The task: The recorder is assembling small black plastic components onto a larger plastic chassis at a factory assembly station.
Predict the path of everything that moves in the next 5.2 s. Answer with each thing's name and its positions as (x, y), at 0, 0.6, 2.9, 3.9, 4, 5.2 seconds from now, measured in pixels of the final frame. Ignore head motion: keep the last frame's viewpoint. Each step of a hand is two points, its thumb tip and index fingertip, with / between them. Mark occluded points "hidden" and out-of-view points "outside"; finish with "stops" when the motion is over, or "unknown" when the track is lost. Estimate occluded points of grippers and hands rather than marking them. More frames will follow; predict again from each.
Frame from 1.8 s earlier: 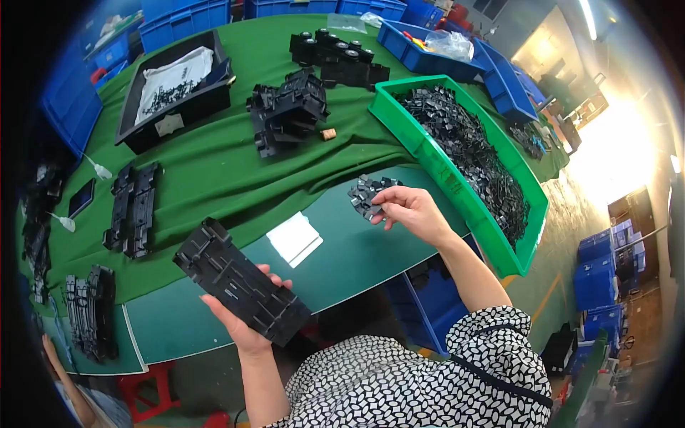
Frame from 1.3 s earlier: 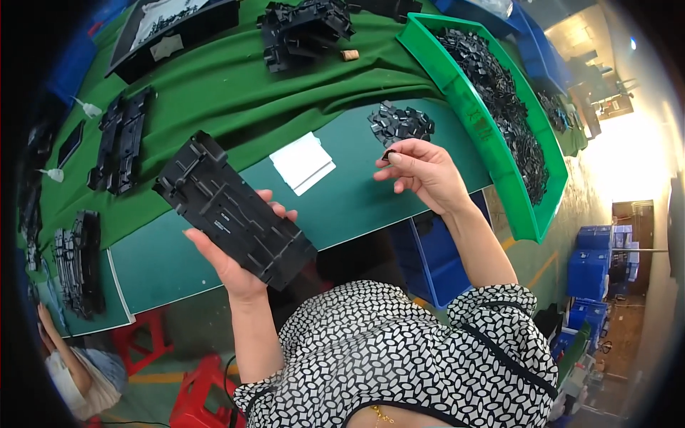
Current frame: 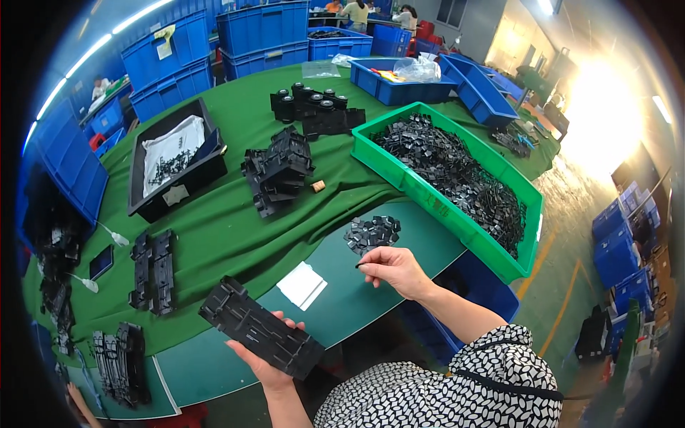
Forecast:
small black plastic piece: (359, 265) (338, 272) (301, 278) (304, 368) stops
left hand: (226, 343)/(266, 314) (221, 339)/(260, 300) (222, 347)/(264, 306) (227, 335)/(273, 295) stops
right hand: (365, 267)/(361, 265) (347, 270)/(344, 266) (310, 275)/(308, 270) (325, 365)/(308, 367) (324, 362)/(309, 368) (326, 363)/(304, 363)

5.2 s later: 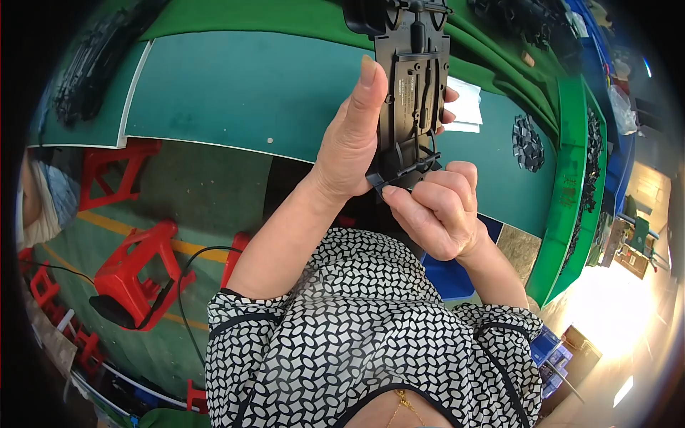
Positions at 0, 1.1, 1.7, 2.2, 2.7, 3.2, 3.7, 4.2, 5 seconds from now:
black plastic toy car chassis: (409, 96) (403, 94) (393, 93) (396, 84) (369, 95) (546, 25) (523, 20) (518, 12) (518, 12)
black plastic toy car chassis: hidden hidden hidden hidden (573, 50) (573, 50) (573, 50) (573, 50) (538, 36)
left hand: (352, 58)/(438, 76) (333, 70)/(430, 76) (357, 105)/(438, 79) (352, 100)/(433, 79) (300, 70)/(403, 77) (320, 57)/(394, 48) (324, 64)/(394, 57) (335, 61)/(394, 56) (315, 87)/(366, 78)
right hand: (403, 209)/(394, 190) (398, 206)/(397, 192) (386, 196)/(372, 212) (381, 195)/(373, 214) (414, 194)/(407, 185) (551, 93)/(545, 96) (535, 68)/(529, 67) (528, 34)/(515, 37) (572, 72)/(571, 65)

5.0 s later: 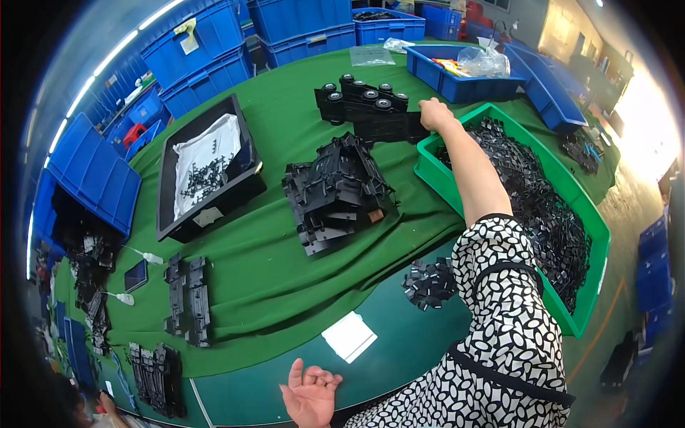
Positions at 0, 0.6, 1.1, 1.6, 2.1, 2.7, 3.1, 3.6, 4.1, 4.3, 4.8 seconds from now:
black plastic toy car chassis: (390, 126) (393, 116) (398, 108) (310, 348) (315, 367) (352, 390) (346, 390) (335, 382) (331, 383) (334, 366) (363, 186)
left hand: (277, 385)/(296, 361) (277, 378)/(295, 355) (281, 373)/(299, 351) (280, 371)/(305, 350) (294, 367)/(310, 357) (342, 391)/(353, 377) (336, 385)/(349, 376) (323, 378)/(336, 373) (328, 384)/(336, 390) (327, 370)/(336, 376) (316, 387)/(342, 373)
right hand: (431, 117)/(426, 110) (421, 103)/(422, 95) (467, 111)/(472, 101) (378, 357)/(369, 360) (393, 380)/(377, 388) (349, 340)/(345, 332) (335, 337)/(339, 338) (401, 398)/(394, 401) (401, 402)/(394, 399) (405, 390)/(396, 386) (406, 222)/(403, 225)

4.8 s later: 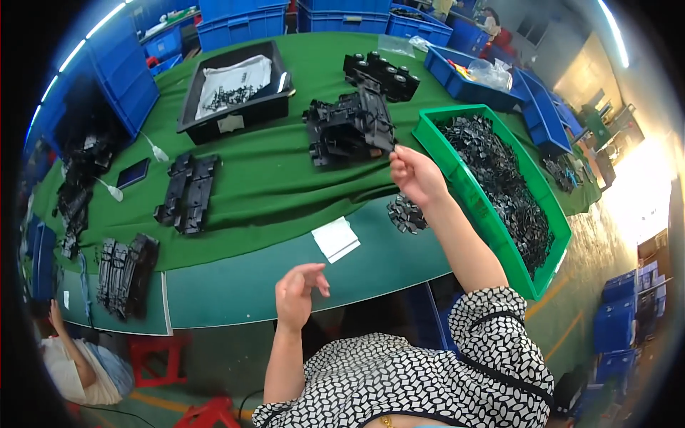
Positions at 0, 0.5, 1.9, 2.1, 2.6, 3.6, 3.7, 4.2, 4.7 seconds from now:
black plastic toy car chassis: (374, 116) (365, 105) (365, 109) (365, 109) (365, 109) (365, 109) (365, 109) (365, 109) hidden
black plastic toy car chassis: (198, 194) (198, 194) (210, 187) (274, 186) (297, 256) (287, 262) stops
small black plastic piece: hidden hidden hidden hidden hidden hidden hidden (430, 216) (407, 236)
left hand: (296, 273)/(322, 268) (305, 268)/(326, 261) (323, 263)/(342, 262) (309, 261)/(333, 259) (263, 249)/(315, 237) (244, 264)/(287, 244) (243, 264)/(286, 245) (244, 264)/(288, 245) (248, 265)/(296, 242)
right hand: (399, 149)/(396, 151) (384, 123)/(386, 125) (236, 190)/(248, 196) (305, 200)/(300, 199) (324, 224)/(313, 213) (439, 232)/(437, 227) (440, 225)/(440, 220) (432, 222)/(437, 219) (412, 239)/(409, 230)

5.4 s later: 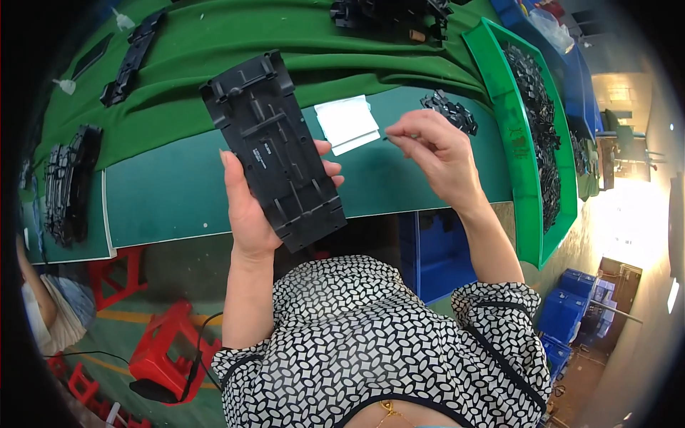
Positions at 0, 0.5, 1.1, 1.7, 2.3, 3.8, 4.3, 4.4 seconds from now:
small black plastic piece: (386, 138) (354, 108) (350, 117) (355, 109) (349, 114) (342, 209) (336, 206) (337, 205)
left hand: (211, 157)/(303, 129) (215, 158)/(310, 132) (212, 159)/(306, 130) (215, 159)/(308, 131) (213, 158)/(306, 130) (215, 154)/(311, 127) (207, 169)/(307, 132) (204, 172)/(304, 131)
right hand: (399, 142)/(394, 130) (366, 109)/(366, 103) (361, 120)/(362, 113) (368, 111)/(367, 105) (363, 117)/(363, 111) (365, 223)/(356, 215) (361, 222)/(348, 211) (361, 223)/(348, 211)

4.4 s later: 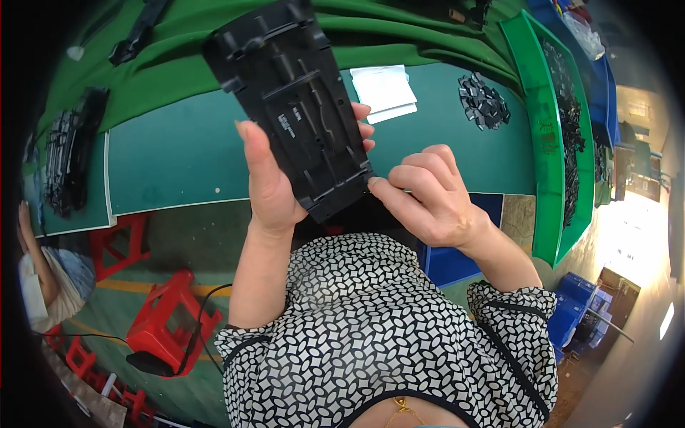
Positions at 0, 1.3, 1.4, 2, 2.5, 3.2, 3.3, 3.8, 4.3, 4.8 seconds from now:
black plastic toy car chassis: (298, 109) (302, 108) (280, 119) (281, 109) (284, 110) (285, 111) (285, 110) (286, 108) stops
small black plastic piece: hidden hidden hidden hidden (475, 120) (497, 106) (493, 105) (461, 108) (390, 78) (387, 80)
left hand: (222, 128)/(341, 92) (213, 163)/(334, 108) (201, 158)/(305, 96) (208, 119)/(277, 70) (217, 117)/(282, 72) (214, 120)/(291, 78) (213, 120)/(292, 77) (220, 116)/(301, 79) (222, 119)/(313, 80) (221, 120)/(317, 81)
right hand: (392, 199)/(382, 184) (374, 188)/(366, 205) (366, 202)/(361, 212) (480, 128)/(483, 119) (477, 126)/(477, 123) (499, 112)/(497, 108) (497, 112)/(494, 108) (468, 112)/(461, 102) (412, 87)/(405, 76) (406, 89)/(401, 77)

